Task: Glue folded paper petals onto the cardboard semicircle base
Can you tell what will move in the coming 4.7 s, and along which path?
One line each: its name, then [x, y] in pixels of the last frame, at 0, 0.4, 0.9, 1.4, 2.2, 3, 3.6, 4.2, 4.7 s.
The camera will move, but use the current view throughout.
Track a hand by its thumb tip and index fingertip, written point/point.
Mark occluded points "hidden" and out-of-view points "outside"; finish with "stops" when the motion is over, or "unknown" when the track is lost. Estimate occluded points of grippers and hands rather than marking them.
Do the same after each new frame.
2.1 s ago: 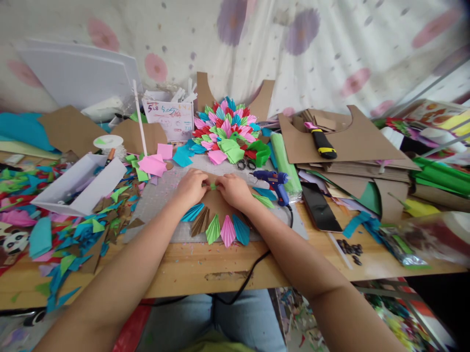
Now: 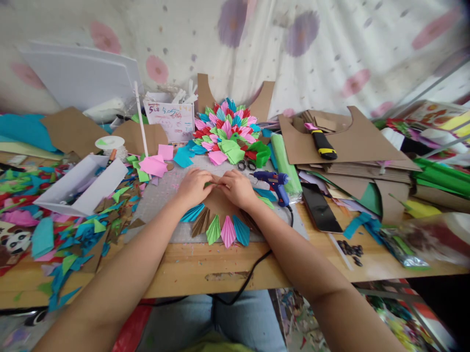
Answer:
left hand: [213, 185]/[216, 184] [214, 185]/[214, 189] [211, 183]/[211, 187] [197, 168]/[198, 169] [218, 190]/[216, 181] [204, 178]/[204, 180] [208, 183]/[209, 185] [192, 168]/[191, 169] [212, 180]/[209, 174]
right hand: [219, 185]/[216, 184] [219, 186]/[217, 189] [220, 187]/[221, 191] [223, 182]/[225, 185] [221, 185]/[221, 186] [225, 184]/[226, 187] [218, 186]/[220, 188] [224, 186]/[226, 188] [220, 188]/[222, 188]

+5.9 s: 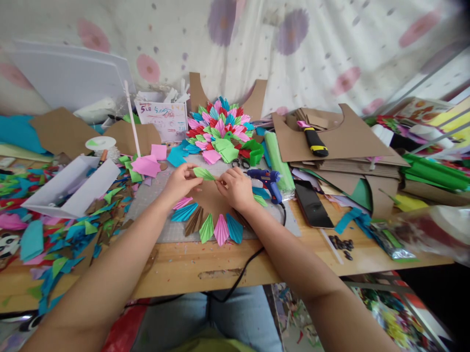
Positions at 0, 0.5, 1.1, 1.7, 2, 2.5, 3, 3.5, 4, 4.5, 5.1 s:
green folded paper petal: [203, 174] [201, 176] [178, 191] [174, 188] stops
blue hot glue gun: [266, 177] [266, 177] [266, 177] [266, 177] [266, 177] [268, 178] [239, 177] [208, 176] stops
left hand: [204, 179]/[200, 168] [191, 171]/[189, 161] [167, 169]/[166, 163] [182, 190]/[181, 186] [182, 187]/[181, 187] [180, 185]/[179, 185] stops
right hand: [217, 181]/[218, 184] [214, 181]/[214, 183] [192, 189]/[195, 191] [187, 189]/[180, 184] [198, 178]/[199, 179] [268, 185]/[274, 179] unknown

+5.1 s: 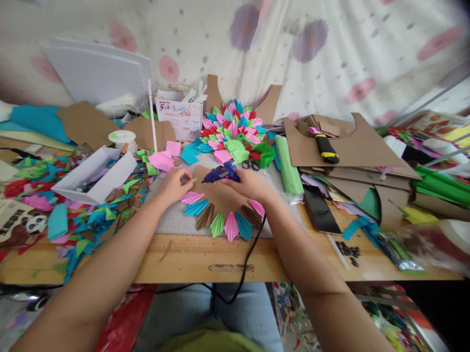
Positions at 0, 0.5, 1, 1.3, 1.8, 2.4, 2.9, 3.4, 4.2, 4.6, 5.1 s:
green folded paper petal: [186, 180] [187, 178] [188, 183] [190, 183] stops
blue hot glue gun: [223, 172] [284, 173] [277, 177] stops
left hand: [193, 180]/[191, 181] [192, 177]/[191, 178] [197, 184]/[195, 186] [198, 185]/[196, 187] [196, 187]/[195, 189] [189, 181]/[190, 180] [191, 187]/[192, 184] [188, 185]/[190, 183] [191, 187]/[191, 182] [191, 188]/[192, 182] [181, 175]/[186, 171]
right hand: [223, 180]/[230, 179] [277, 178]/[282, 183] [281, 171]/[296, 156] [226, 181]/[225, 179] [205, 186]/[202, 187] stops

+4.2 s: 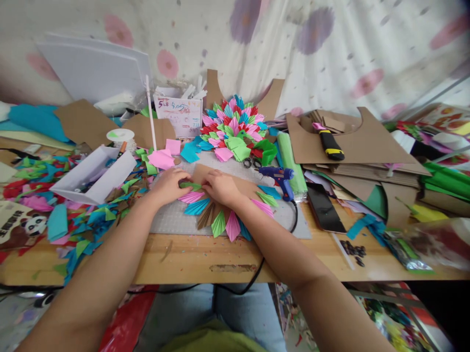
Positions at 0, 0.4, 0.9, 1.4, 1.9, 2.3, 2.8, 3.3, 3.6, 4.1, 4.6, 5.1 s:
blue paper piece: hidden hidden hidden hidden hidden hidden hidden hidden hidden hidden [192, 153] [220, 184]
left hand: [191, 186]/[191, 181] [191, 187]/[192, 181] [180, 173]/[185, 169] [179, 175]/[185, 171] [177, 176]/[183, 170] [174, 172]/[179, 166] [173, 167]/[176, 163] [170, 166]/[174, 162] [171, 168]/[174, 162] [181, 161]/[186, 155] [197, 154]/[198, 155] [220, 189]/[222, 187]
right hand: [204, 186]/[203, 186] [203, 185]/[202, 186] [205, 185]/[203, 185] [206, 186]/[203, 186] [207, 185]/[204, 185] [223, 180]/[220, 179] [238, 178]/[234, 179] [231, 172]/[227, 169] [228, 175]/[223, 174] [240, 178]/[233, 177] [239, 181]/[234, 181] [239, 181]/[235, 182]

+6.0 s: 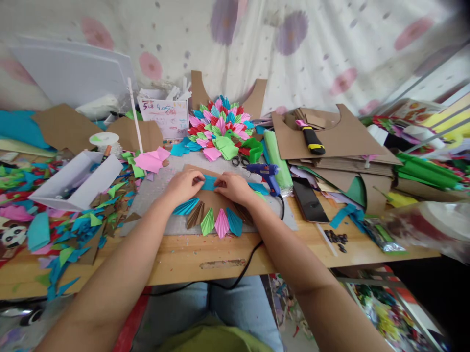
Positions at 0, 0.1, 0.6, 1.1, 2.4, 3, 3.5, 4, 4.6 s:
blue paper piece: [209, 183] [207, 182] [208, 180] [205, 178] [174, 171] [174, 171] [174, 171] hidden hidden
multicolored layered paper petal decoration: [220, 121] [220, 121] [220, 121] [220, 121] [221, 120] [222, 117] [228, 97] [225, 112] [227, 107]
left hand: [201, 182]/[204, 182] [196, 177]/[199, 173] [194, 177]/[196, 178] [196, 177]/[197, 178] [192, 126]/[190, 125] [195, 124]/[195, 120] [201, 115]/[200, 108] unknown
right hand: [216, 189]/[215, 187] [216, 190]/[215, 187] [216, 188]/[215, 185] [216, 183]/[214, 180] [251, 120]/[255, 116] [250, 122]/[252, 119] [257, 106]/[258, 102] [256, 114]/[257, 111] [255, 120]/[254, 116]

